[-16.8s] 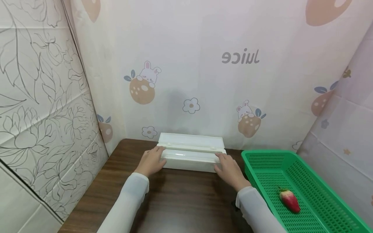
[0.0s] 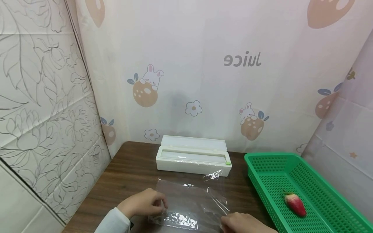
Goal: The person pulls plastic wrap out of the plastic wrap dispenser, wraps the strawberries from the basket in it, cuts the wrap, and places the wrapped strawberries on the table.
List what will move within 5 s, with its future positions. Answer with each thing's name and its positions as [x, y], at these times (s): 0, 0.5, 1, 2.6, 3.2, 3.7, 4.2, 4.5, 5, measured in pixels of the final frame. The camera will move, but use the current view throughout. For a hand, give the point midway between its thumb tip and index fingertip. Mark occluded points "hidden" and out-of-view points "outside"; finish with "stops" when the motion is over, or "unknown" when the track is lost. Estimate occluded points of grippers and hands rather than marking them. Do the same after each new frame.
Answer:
red strawberry: [295, 205] [295, 205] [295, 205] [295, 204] [295, 197] [295, 192] [292, 175] [287, 171] [278, 166]
left hand: [170, 211] [169, 201] [167, 196] [145, 178] [140, 180] [144, 180] [144, 181] [147, 182] [149, 182]
right hand: outside [239, 218] [263, 185] [292, 196] unknown

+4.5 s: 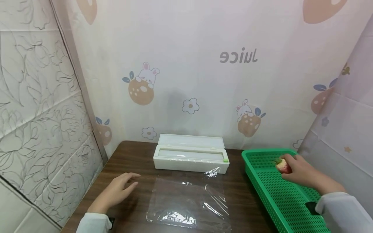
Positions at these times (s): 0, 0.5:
red strawberry: [284, 167] [275, 162]
right hand: [287, 168] [277, 163]

